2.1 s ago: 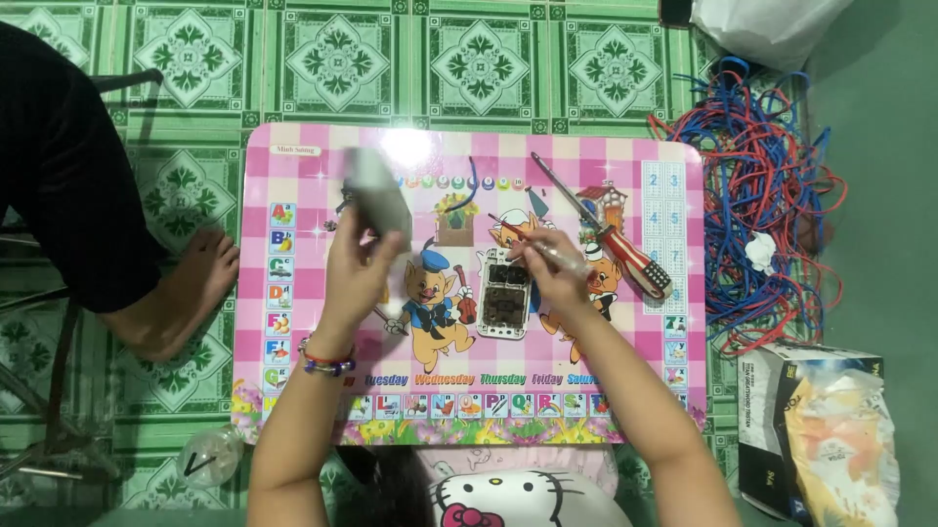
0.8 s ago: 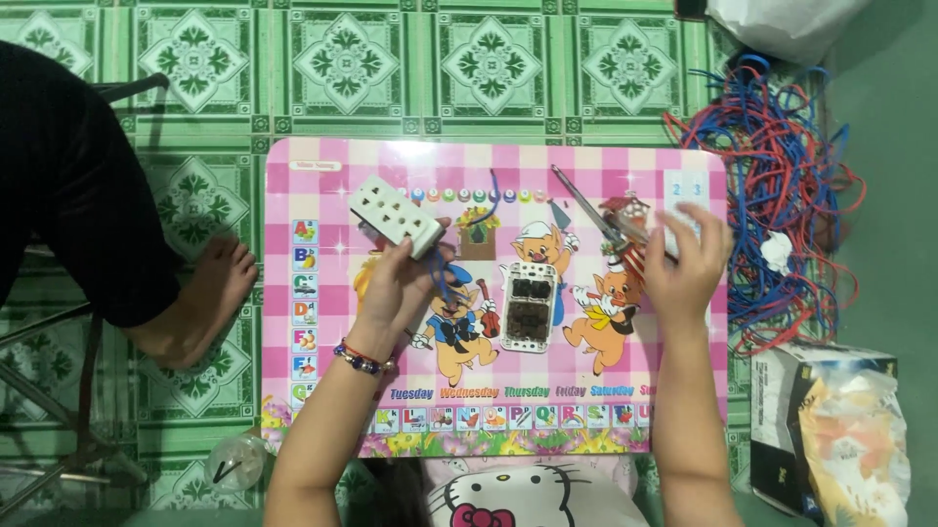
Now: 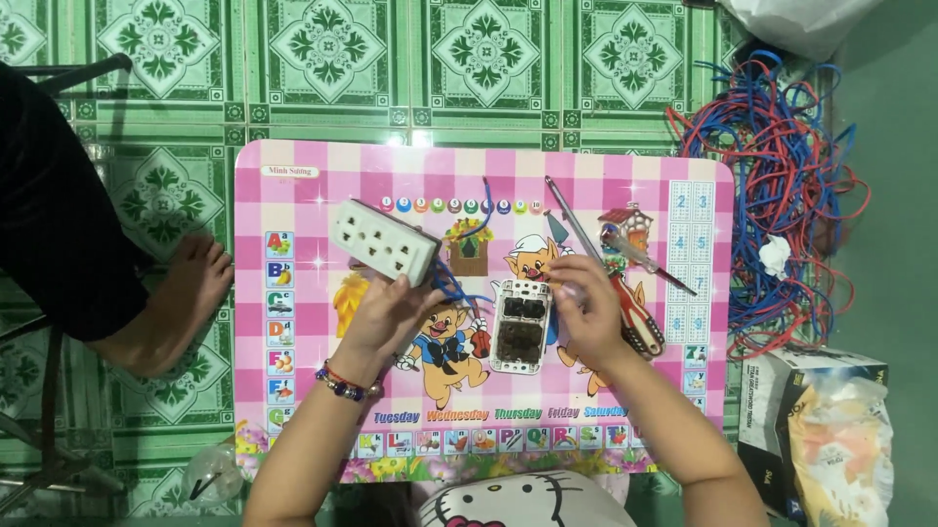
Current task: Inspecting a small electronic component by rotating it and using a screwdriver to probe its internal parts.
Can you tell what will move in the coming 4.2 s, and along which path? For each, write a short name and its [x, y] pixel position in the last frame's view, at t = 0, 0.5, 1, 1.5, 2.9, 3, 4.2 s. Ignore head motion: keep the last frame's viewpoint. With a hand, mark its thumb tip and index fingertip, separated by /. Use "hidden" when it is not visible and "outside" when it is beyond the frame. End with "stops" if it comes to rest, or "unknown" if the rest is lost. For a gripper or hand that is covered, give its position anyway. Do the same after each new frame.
white power strip with blue wires: [383, 243] [385, 246] [365, 230] [342, 233] [365, 241] [364, 240] [359, 229]
left hand: [405, 278]/[423, 243] [404, 286]/[423, 251] [382, 269]/[413, 251] [365, 267]/[390, 235] [386, 269]/[404, 266] [390, 265]/[406, 272] [408, 283]/[371, 252]
right hand: [559, 289]/[549, 278] [543, 309]/[529, 309] [544, 307]/[532, 312] [555, 298]/[537, 301] [554, 346]/[542, 343] [549, 334]/[540, 337] [511, 357]/[506, 291]

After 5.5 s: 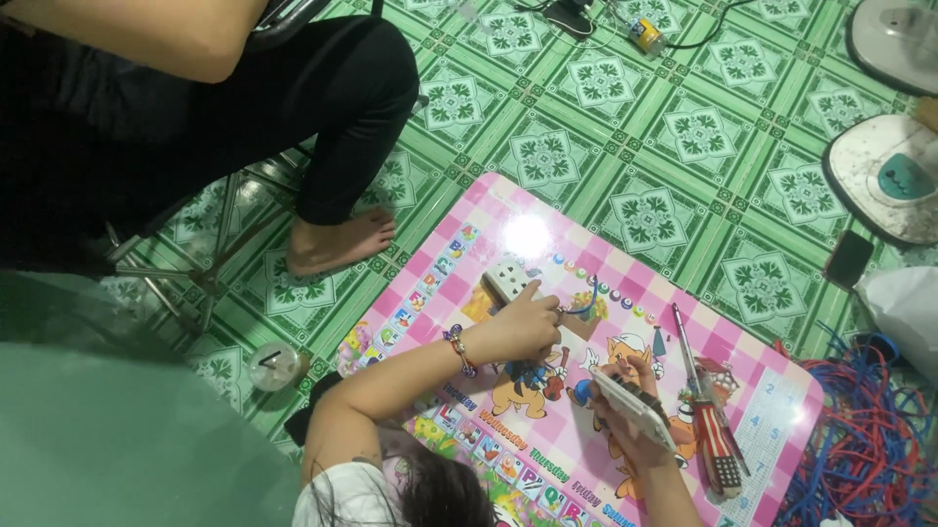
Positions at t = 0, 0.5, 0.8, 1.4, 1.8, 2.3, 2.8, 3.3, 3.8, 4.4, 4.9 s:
white power strip with blue wires: [516, 284] [524, 298] [524, 304] [511, 309] [517, 313] [518, 314] [513, 310] [521, 318] stops
white socket module with dark back: [630, 410] [616, 402] [633, 422] [578, 402] [579, 405] [586, 412] [583, 413] [627, 426] [616, 427] [599, 423] [589, 415]
left hand: [545, 350]/[537, 346] [579, 352]/[581, 345] [590, 344]/[587, 353] [568, 342]/[574, 353] [565, 353]/[567, 363] [569, 369]/[573, 367] [563, 360]/[582, 355] [574, 388]/[565, 381] [565, 400]/[567, 376] [574, 398]/[579, 376] [574, 372]/[589, 368]
right hand: [632, 399]/[627, 358] [636, 407]/[623, 369] [660, 391]/[642, 373] [622, 402]/[620, 382] [618, 388]/[606, 384] [609, 391]/[607, 377] [615, 391]/[607, 388] [673, 381]/[658, 401] [661, 383]/[644, 402] [638, 385]/[628, 401] [624, 404]/[621, 392]

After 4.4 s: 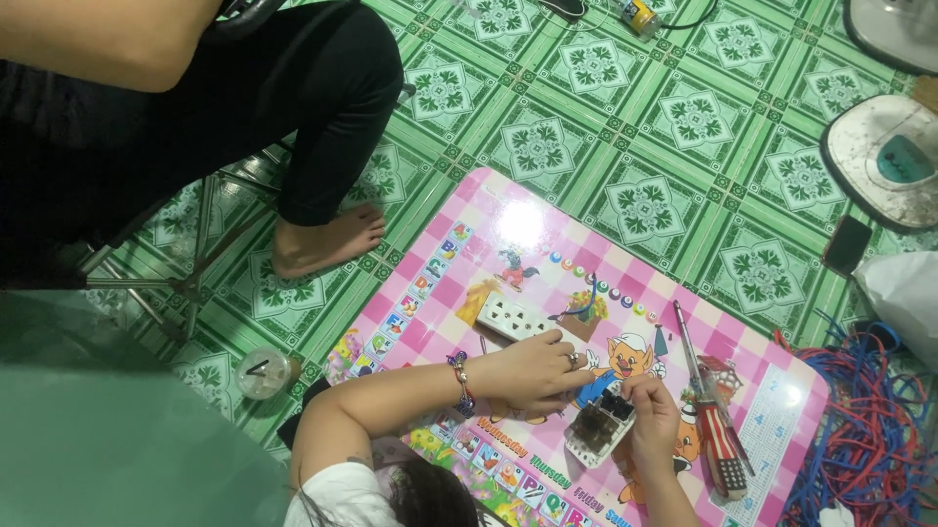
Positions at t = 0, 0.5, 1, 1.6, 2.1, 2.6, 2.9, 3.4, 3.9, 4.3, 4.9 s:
white socket module with dark back: [601, 425] [590, 416] [586, 408] [585, 410] [627, 392] [635, 388] [624, 385] [643, 385] [621, 404] [614, 451] [596, 461]
left hand: [575, 401]/[580, 379] [574, 373]/[590, 369] [583, 378]/[583, 368] [578, 383]/[574, 372] [580, 376]/[565, 374] [582, 376]/[586, 375] [590, 374]/[588, 373] [591, 384]/[592, 379] [596, 385]/[595, 385] [594, 392]/[595, 394] [591, 392]/[594, 397]
right hand: [641, 386]/[630, 402] [626, 405]/[623, 393] [622, 396]/[630, 386] [576, 447]/[600, 374] [611, 437]/[659, 362] [637, 439]/[654, 353] [605, 441]/[640, 347] [663, 352]/[600, 347] [686, 400]/[596, 390] [652, 409]/[596, 424] [641, 432]/[577, 459]

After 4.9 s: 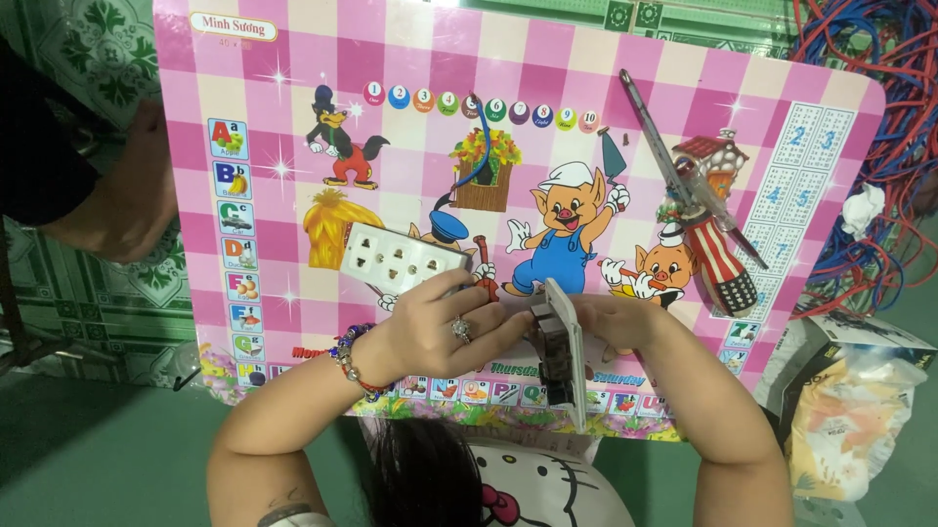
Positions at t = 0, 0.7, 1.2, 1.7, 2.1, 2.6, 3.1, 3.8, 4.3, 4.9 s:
white power strip with blue wires: [403, 263] [400, 270] [393, 261] [386, 254] [388, 248] [400, 247] [393, 253] [387, 268] [393, 256] [379, 264]
white socket module with dark back: [560, 353] [558, 354] [567, 332] [558, 321] [556, 321] [551, 318] [546, 322] [534, 328] [537, 314] [533, 321]
left hand: [515, 317]/[522, 319] [508, 323]/[519, 325] [505, 304]/[522, 306] [512, 307]/[510, 297] [517, 307]/[498, 300] [519, 314]/[503, 313] [513, 329]/[503, 315] [514, 315]/[502, 311] [485, 312]/[499, 300] [506, 305]/[496, 305]
right hand: [605, 303]/[541, 346] [588, 315]/[558, 345] [560, 299]/[539, 334] [575, 289]/[524, 321] [570, 297]/[542, 326] [567, 296]/[538, 323] [552, 297]/[528, 327] [544, 336]/[511, 270] [541, 313]/[523, 245] [531, 336]/[511, 260]

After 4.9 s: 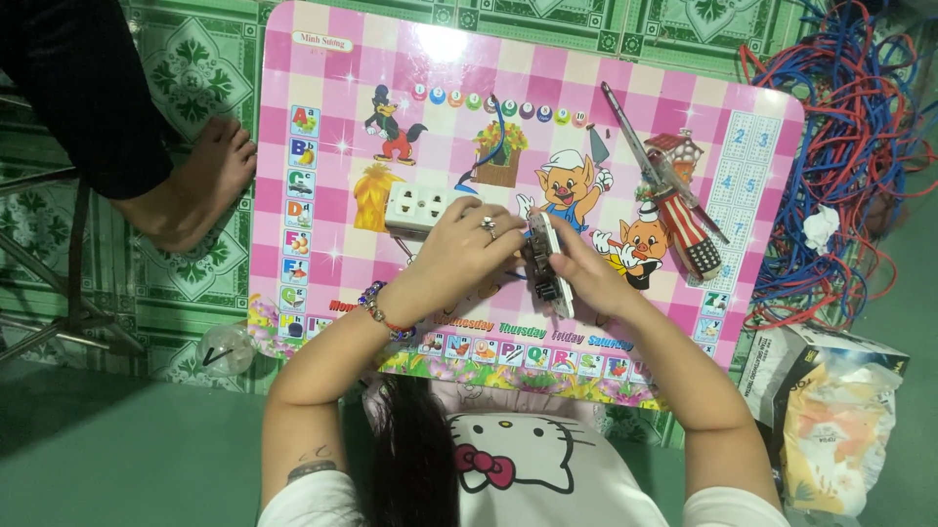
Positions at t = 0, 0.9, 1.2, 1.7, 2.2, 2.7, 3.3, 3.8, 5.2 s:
white power strip with blue wires: [425, 208] [432, 197] [431, 200] [427, 216] [420, 222] [419, 219] [405, 216] [405, 211] [410, 207]
left hand: [525, 247]/[517, 245] [505, 275]/[513, 261] [510, 279]/[512, 268] [524, 280]/[525, 271] [520, 278]/[518, 274] [524, 271]/[513, 269] [519, 252]/[505, 241] [513, 243]/[502, 243] [518, 236]/[503, 237]
right hand: [546, 265]/[527, 219] [558, 249]/[535, 220] [559, 250]/[528, 226] [552, 251]/[534, 218] [541, 261]/[528, 215] [541, 262]/[528, 218] [540, 259]/[528, 216] [538, 258]/[527, 212] [548, 245]/[543, 200]

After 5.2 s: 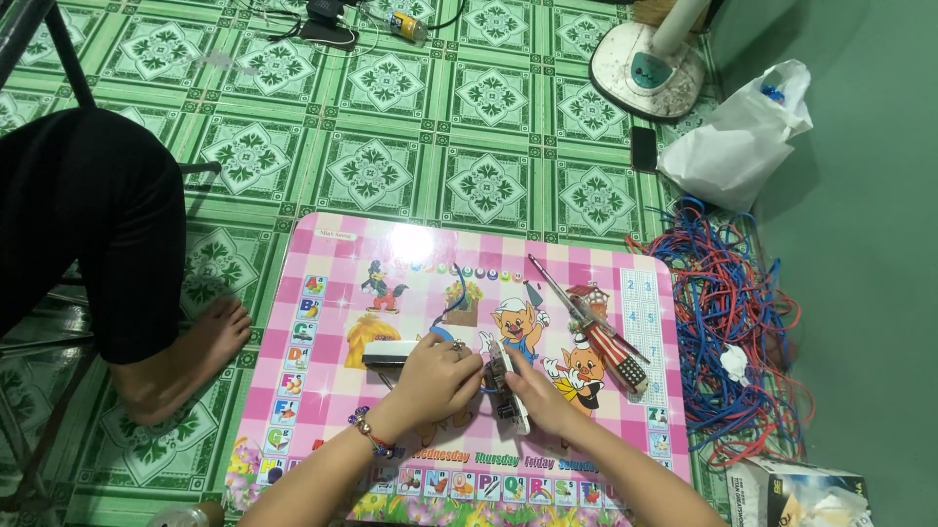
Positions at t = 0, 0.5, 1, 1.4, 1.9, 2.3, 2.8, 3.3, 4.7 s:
white power strip with blue wires: [394, 353] [396, 351] [408, 359] [406, 358] [406, 355] [404, 351] [414, 352] stops
left hand: [482, 370]/[470, 374] [483, 369]/[475, 370] [494, 371]/[483, 374] [494, 371]/[481, 373] [498, 369]/[487, 360] [494, 369]/[489, 359] [486, 389]/[491, 372] [482, 380]/[491, 376] [489, 377]/[493, 369]
right hand: [507, 375]/[500, 347] [509, 375]/[501, 344] [519, 374]/[519, 345] [521, 367]/[513, 348] [522, 371]/[533, 347] [518, 376]/[506, 350] stops

